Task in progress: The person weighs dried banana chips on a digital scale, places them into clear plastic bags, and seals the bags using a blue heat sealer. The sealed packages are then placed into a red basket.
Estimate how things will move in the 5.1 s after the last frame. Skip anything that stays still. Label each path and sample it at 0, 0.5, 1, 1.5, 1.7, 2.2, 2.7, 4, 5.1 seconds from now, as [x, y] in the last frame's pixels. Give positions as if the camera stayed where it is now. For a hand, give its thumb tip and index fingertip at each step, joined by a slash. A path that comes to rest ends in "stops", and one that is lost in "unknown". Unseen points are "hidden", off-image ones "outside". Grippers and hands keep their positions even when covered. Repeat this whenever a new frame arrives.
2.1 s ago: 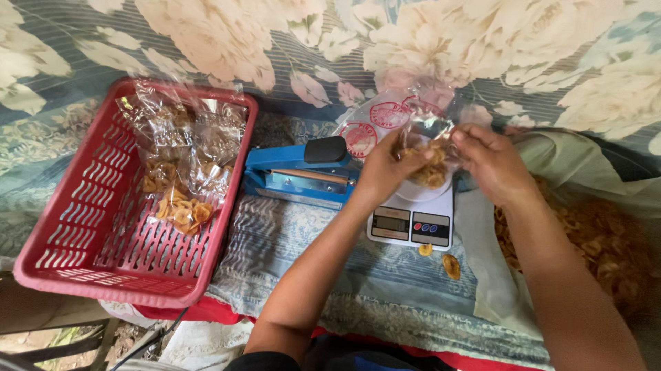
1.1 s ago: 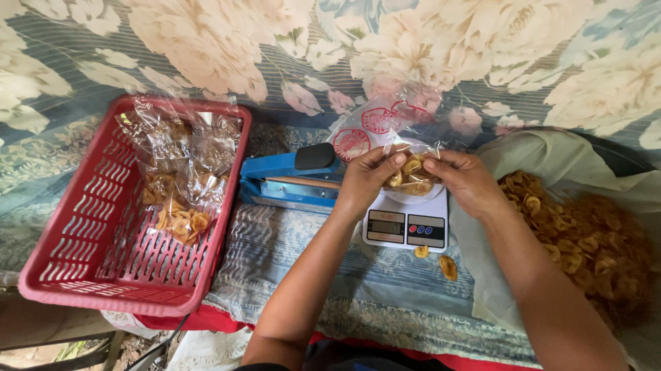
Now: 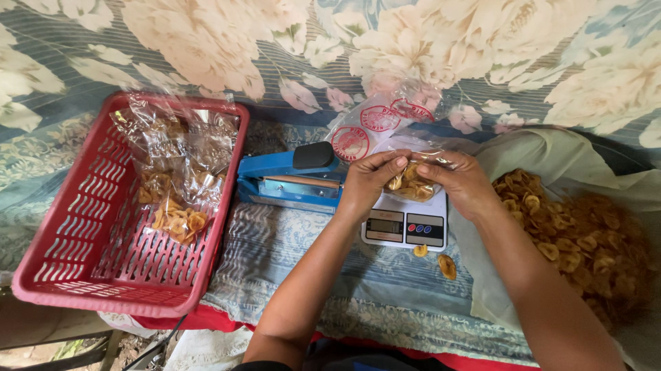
clear bag of banana chips: [412, 173] [408, 177] [366, 140] [316, 182] [315, 181] [316, 183] [315, 183] [296, 187] [299, 188]
left hand: [402, 161]/[409, 155] [400, 166]/[405, 162] [354, 202]/[358, 189] [302, 192]/[313, 193] [301, 190]/[314, 193] [302, 193]/[312, 200] [308, 195]/[318, 202] [300, 198]/[310, 202] [292, 197]/[304, 202]
right hand: [422, 168]/[419, 157] [440, 151]/[434, 139] [373, 118]/[372, 110] [330, 191]/[320, 180] [331, 209]/[320, 193] [335, 214]/[326, 187] [353, 154]/[348, 139] [250, 142]/[253, 131] [276, 157]/[277, 149]

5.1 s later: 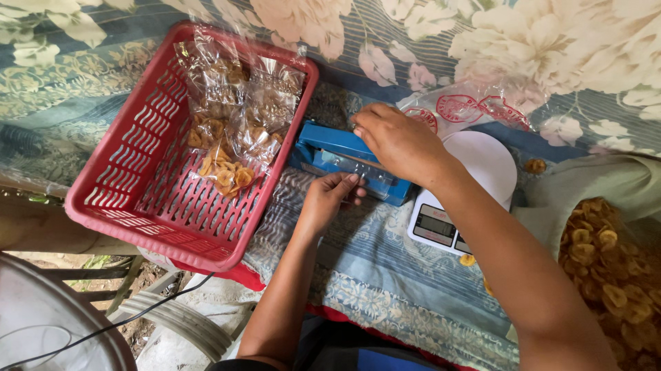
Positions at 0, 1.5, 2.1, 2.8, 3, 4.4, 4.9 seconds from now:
clear bag of banana chips: [362, 168] [360, 169] [360, 169] [360, 166] [359, 165] [361, 134] [362, 134]
right hand: [358, 132]/[358, 123] [360, 135]/[358, 128] [361, 137]/[358, 129] [362, 139]/[358, 129] [361, 138]/[357, 127] [366, 136]/[362, 110] [376, 134]/[367, 105]

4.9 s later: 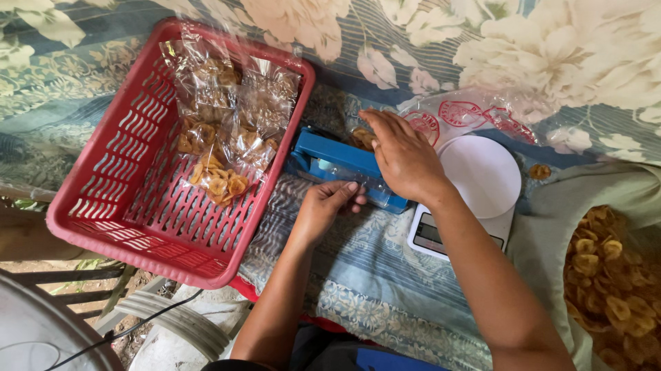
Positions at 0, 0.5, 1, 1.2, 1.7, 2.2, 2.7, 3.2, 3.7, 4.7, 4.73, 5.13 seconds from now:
clear bag of banana chips: [362, 142] [362, 143] [362, 142] [362, 142] [361, 163] [407, 180] [489, 187] [503, 203] [502, 208] [356, 188] [339, 181] [190, 124]
blue heat sealer: [347, 167] [347, 168] [347, 170] [349, 170] [365, 178] stops
left hand: [352, 185]/[362, 191] [352, 185]/[363, 191] [354, 185]/[363, 195] [354, 184]/[363, 191] [354, 181]/[366, 188] [385, 178]/[397, 179] [484, 216]/[473, 172] [504, 194]/[504, 181] [500, 198]/[504, 185] [338, 146]/[341, 133] [320, 141]/[325, 130] [165, 85]/[182, 91]
right hand: [376, 144]/[367, 114] [377, 145]/[364, 117] [376, 147]/[363, 123] [375, 143]/[364, 126] [371, 119]/[363, 102] [417, 209]/[423, 155] [526, 169]/[511, 168] [524, 209]/[521, 179] [521, 203]/[510, 185] [384, 171]/[373, 155] [367, 166]/[357, 150] [254, 148]/[247, 128]

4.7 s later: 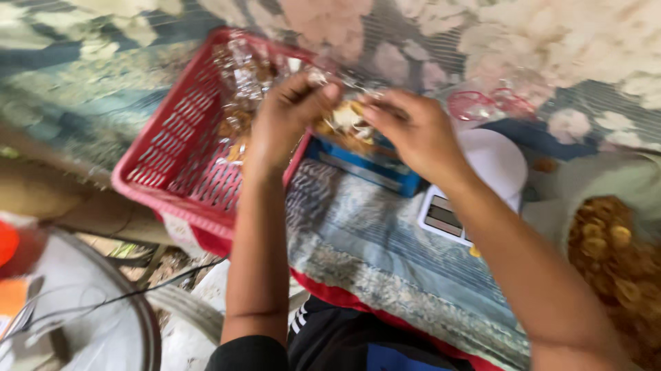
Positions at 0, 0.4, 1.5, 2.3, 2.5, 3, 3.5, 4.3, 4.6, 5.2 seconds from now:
clear bag of banana chips: [346, 118] [237, 102] [223, 127] stops
clear plastic bag: hidden hidden hidden [489, 98] [497, 94] [591, 63] outside [551, 173] [546, 181] [533, 189]
left hand: [333, 90]/[339, 86] [219, 71]/[230, 78] [548, 109]/[509, 83] [478, 124]/[466, 97] [482, 126]/[468, 91] [497, 108]/[497, 90] [549, 116]/[538, 89] [561, 144]/[564, 143] [561, 143]/[559, 147] [555, 144]/[553, 152]
right hand: [370, 114]/[365, 104] [283, 113]/[279, 97] [553, 107]/[542, 98] [503, 101]/[505, 102] [508, 102]/[511, 100] [569, 72]/[576, 75] outside [582, 155]/[578, 151] [586, 151]/[573, 161] [588, 156]/[580, 167]

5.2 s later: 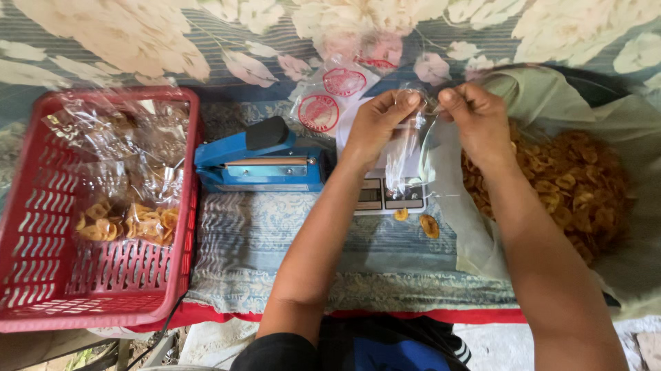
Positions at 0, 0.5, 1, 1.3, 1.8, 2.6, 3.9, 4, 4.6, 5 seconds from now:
clear plastic bag: [415, 144] [417, 135] [428, 129] [423, 117] [437, 110] [436, 110] [432, 119] stops
left hand: [412, 98]/[415, 105] [425, 107]/[405, 106] [428, 101]/[426, 81] [430, 107]/[402, 67] [438, 96]/[427, 58] [422, 85]/[420, 73] [427, 92]/[416, 93] [427, 93]/[416, 94] [423, 95]/[414, 96] [420, 95]/[410, 96]
right hand: [443, 96]/[443, 107] [436, 110]/[440, 101] [445, 111]/[444, 108] [436, 108]/[448, 102] [449, 97]/[447, 90] [499, 160]/[499, 132] [522, 162]/[545, 156] [517, 162]/[539, 157] [533, 146]/[526, 127] [499, 162]/[507, 136]

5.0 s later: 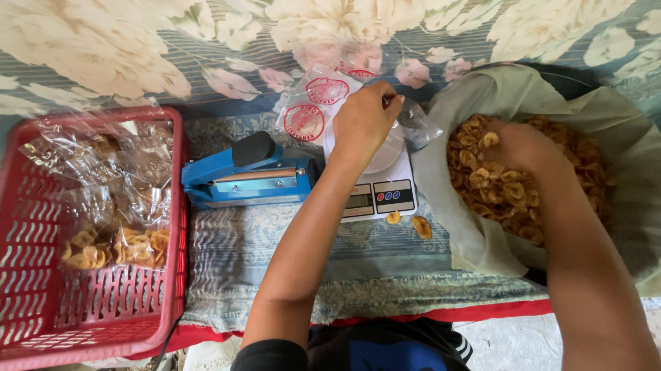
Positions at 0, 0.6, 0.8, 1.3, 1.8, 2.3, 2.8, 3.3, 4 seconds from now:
clear plastic bag: [415, 124] [414, 124] [414, 124] [413, 126] [415, 127] [412, 123] [399, 128] [397, 123] [402, 110]
handful of banana chips: hidden hidden hidden [487, 154] [487, 168] [451, 109] [412, 121] [397, 132] hidden
left hand: [402, 99]/[392, 101] [400, 101]/[390, 103] [400, 102]/[390, 103] [400, 104]/[390, 106] [402, 107]/[392, 108] [405, 102]/[393, 107] [401, 95]/[395, 102] [402, 86]/[398, 94] [400, 76]/[394, 86]
right hand: [483, 159]/[488, 134] [504, 142]/[492, 128] [505, 135]/[499, 111] [482, 172]/[492, 147] [488, 168]/[484, 155] [462, 109]/[458, 93] [421, 125]/[412, 114] [419, 101]/[423, 86] [439, 94]/[433, 81]

